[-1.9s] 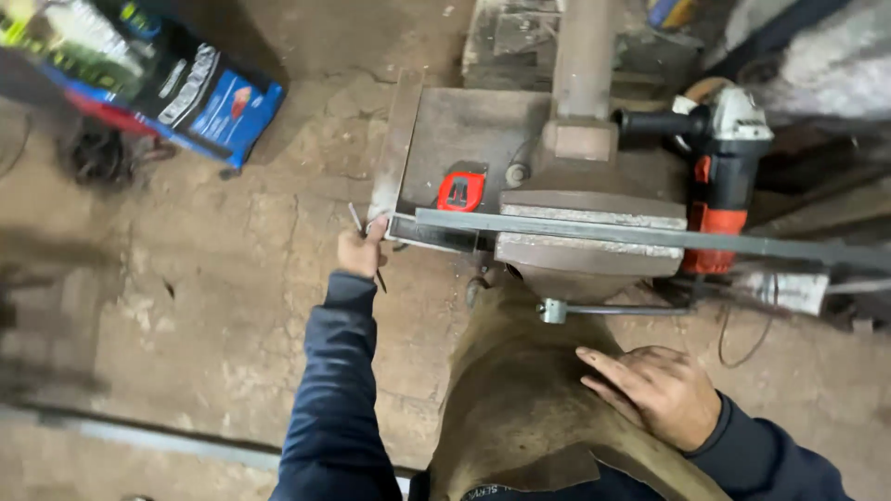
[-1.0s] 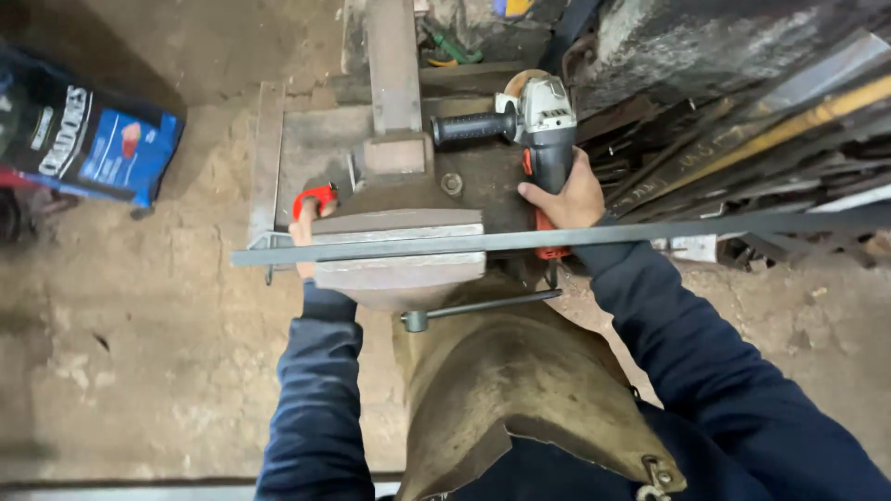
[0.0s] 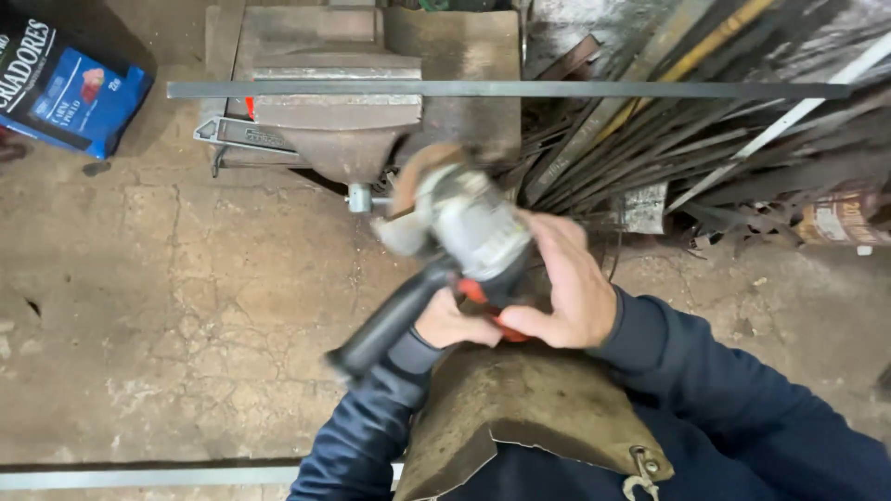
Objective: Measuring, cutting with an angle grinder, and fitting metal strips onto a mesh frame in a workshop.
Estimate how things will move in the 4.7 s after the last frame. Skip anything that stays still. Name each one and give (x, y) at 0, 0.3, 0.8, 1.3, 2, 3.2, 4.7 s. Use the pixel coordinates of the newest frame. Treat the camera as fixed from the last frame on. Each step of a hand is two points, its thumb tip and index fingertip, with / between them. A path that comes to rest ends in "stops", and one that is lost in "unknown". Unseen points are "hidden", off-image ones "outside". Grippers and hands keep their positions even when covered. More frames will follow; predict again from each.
orange and black angle grinder: (480, 250) (433, 294) (472, 243) (497, 157) (528, 110) stops
flat steel strip: (668, 89) (668, 89) (668, 89) (668, 89) (649, 80) (654, 73) (652, 73)
left hand: (495, 333)/(501, 273) (463, 333)/(457, 304) (455, 305)/(451, 272) (526, 208)/(489, 190) (550, 175)/(502, 154) (560, 172)/(511, 154) (558, 167)/(522, 156)
right hand: (504, 315)/(512, 216) (411, 462)/(392, 399) (457, 403)/(487, 346) (590, 148)/(572, 79) (594, 82)/(614, 65) (599, 77)/(622, 72) (599, 77)/(625, 73)

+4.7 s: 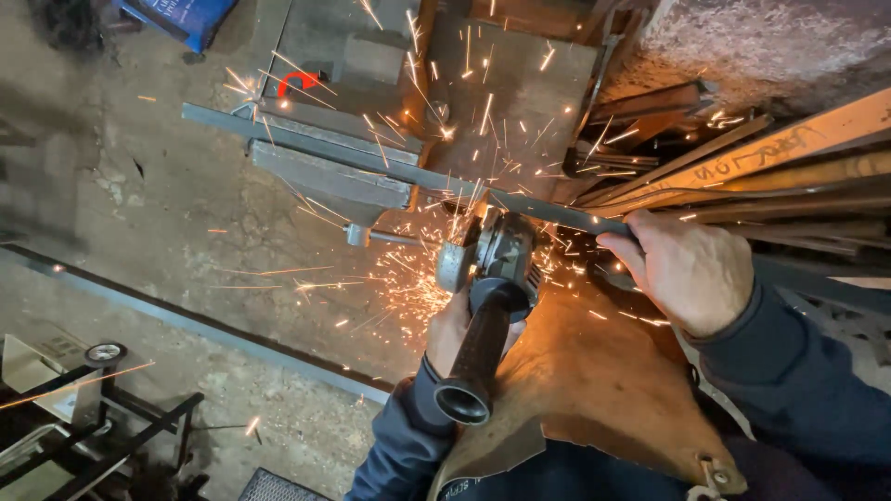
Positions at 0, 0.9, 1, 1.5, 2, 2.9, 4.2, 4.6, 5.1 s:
orange and black angle grinder: (498, 271) (501, 266) (501, 266) (500, 264) (474, 326) (453, 377) (388, 377) (482, 325) (548, 283)
flat steel strip: (682, 242) (685, 240) (685, 241) (681, 239) (643, 252) (617, 303) (512, 110) stops
left hand: (521, 322)/(496, 287) (522, 321)/(494, 285) (521, 320)/(493, 281) (522, 316)/(492, 271) (472, 372)/(464, 326) (440, 410)/(450, 359) (405, 419)/(396, 394) (487, 380)/(479, 347) (569, 389)/(583, 341)
right hand: (603, 242)/(641, 242) (604, 242)/(640, 236) (603, 241)/(638, 235) (603, 241)/(632, 238) (628, 260)/(655, 254) (618, 309)/(647, 307) (525, 216)/(533, 203) (470, 394)/(472, 320) (533, 296)/(523, 280)

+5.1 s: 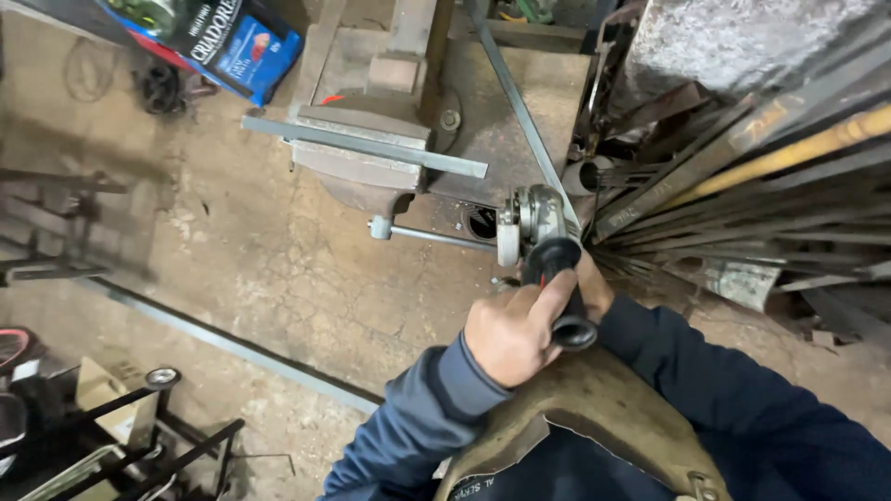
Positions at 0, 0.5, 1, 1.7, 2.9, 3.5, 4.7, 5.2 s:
orange and black angle grinder: (546, 244) (521, 228) (527, 247) (596, 252) (650, 205) (576, 126) (495, 96) (495, 96)
flat steel strip: (519, 111) (519, 111) (519, 111) (519, 111) (520, 176) (463, 258) (288, 201) (193, 89)
steel vise handle: (445, 239) (445, 239) (445, 239) (445, 239) (445, 239) (445, 239) (417, 238) (421, 243)
left hand: (562, 327)/(567, 270) (561, 264)/(569, 219) (575, 309)/(580, 254) (614, 354)/(589, 322) (539, 276)/(553, 288) (464, 387)/(477, 392) (268, 258)/(279, 269) (220, 142)/(227, 145)
right hand: (538, 269)/(530, 257) (526, 268)/(513, 260) (541, 286)/(525, 281) (587, 298)/(570, 263) (644, 249)/(631, 212) (564, 139)/(574, 122) (430, 242)/(446, 223) (450, 247)/(453, 245)

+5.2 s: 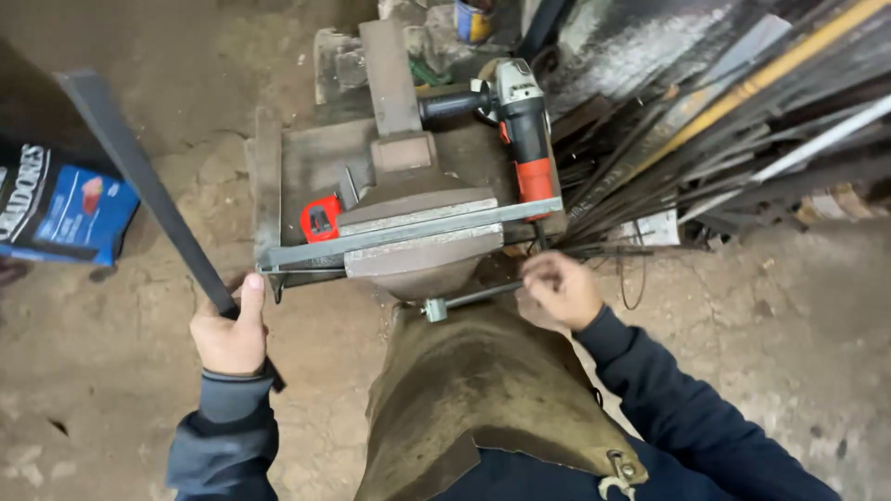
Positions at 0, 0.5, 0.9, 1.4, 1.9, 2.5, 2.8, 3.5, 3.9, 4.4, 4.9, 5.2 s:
flat steel strip: (174, 237) (178, 202) (187, 207) (194, 213) (188, 189) (184, 182) (187, 184) (202, 199) (206, 255) (242, 281) (416, 313) (619, 344)
flat steel strip: (411, 231) (416, 233) (418, 232) (415, 229) (416, 228) (417, 226) (419, 227) (417, 228) (386, 228) (473, 254) (284, 316) (595, 302)
steel vise handle: (490, 292) (499, 289) (499, 289) (496, 286) (478, 298) (478, 294) (477, 295) (485, 301) (433, 309) (337, 323) (344, 315) (347, 311)
left hand: (257, 279)/(256, 280) (269, 250)/(278, 256) (272, 249)/(274, 258) (271, 247)/(270, 262) (267, 247)/(272, 265) (268, 244)/(273, 263) (269, 245)/(273, 263) (265, 245)/(275, 266) (239, 240)/(230, 278) (305, 278)/(300, 307) (297, 318)/(283, 312) (535, 345)/(527, 323)
right hand: (534, 279)/(530, 277) (566, 225)/(558, 196) (580, 224)/(566, 199) (541, 273)/(526, 257) (494, 299)/(513, 283) (517, 280)/(497, 267) (521, 282)/(498, 275) (509, 300)/(526, 276) (429, 368)/(441, 288) (467, 355)/(433, 301) (600, 424)/(634, 351) (640, 388)/(655, 333)

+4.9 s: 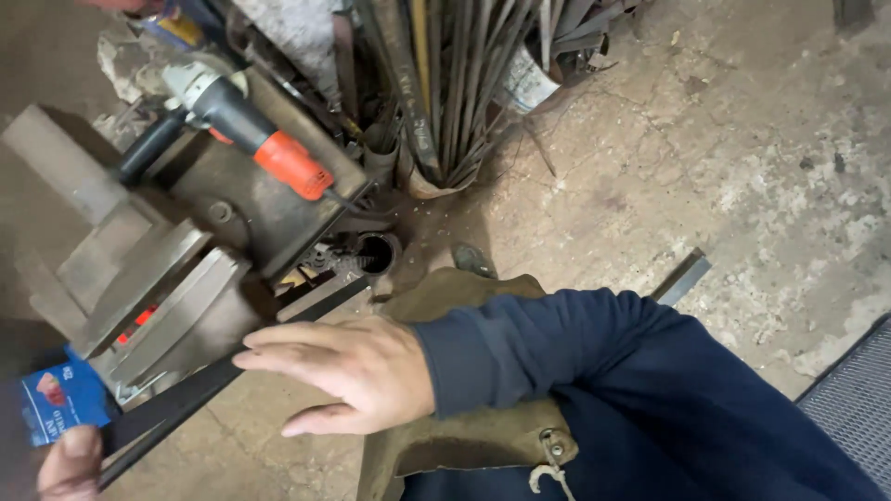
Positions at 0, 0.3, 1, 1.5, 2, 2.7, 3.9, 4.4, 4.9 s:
flat steel strip: (209, 383) (343, 316) (617, 173) (584, 111) (535, 113) hidden hidden hidden hidden
flat steel strip: (146, 438) (383, 255) (418, 301) (470, 360) (510, 374) (491, 371) outside outside outside
left hand: (149, 437)/(144, 435) (305, 351)/(297, 331) (422, 350)/(409, 359) (496, 395)/(488, 414) (544, 407)/(540, 430) (521, 404)/(519, 422) outside outside outside
right hand: (288, 438)/(249, 364) (380, 347)/(359, 289) (611, 169)/(611, 161) (589, 108)/(591, 109) (548, 117)/(554, 101) (545, 186)/(513, 173) outside unknown

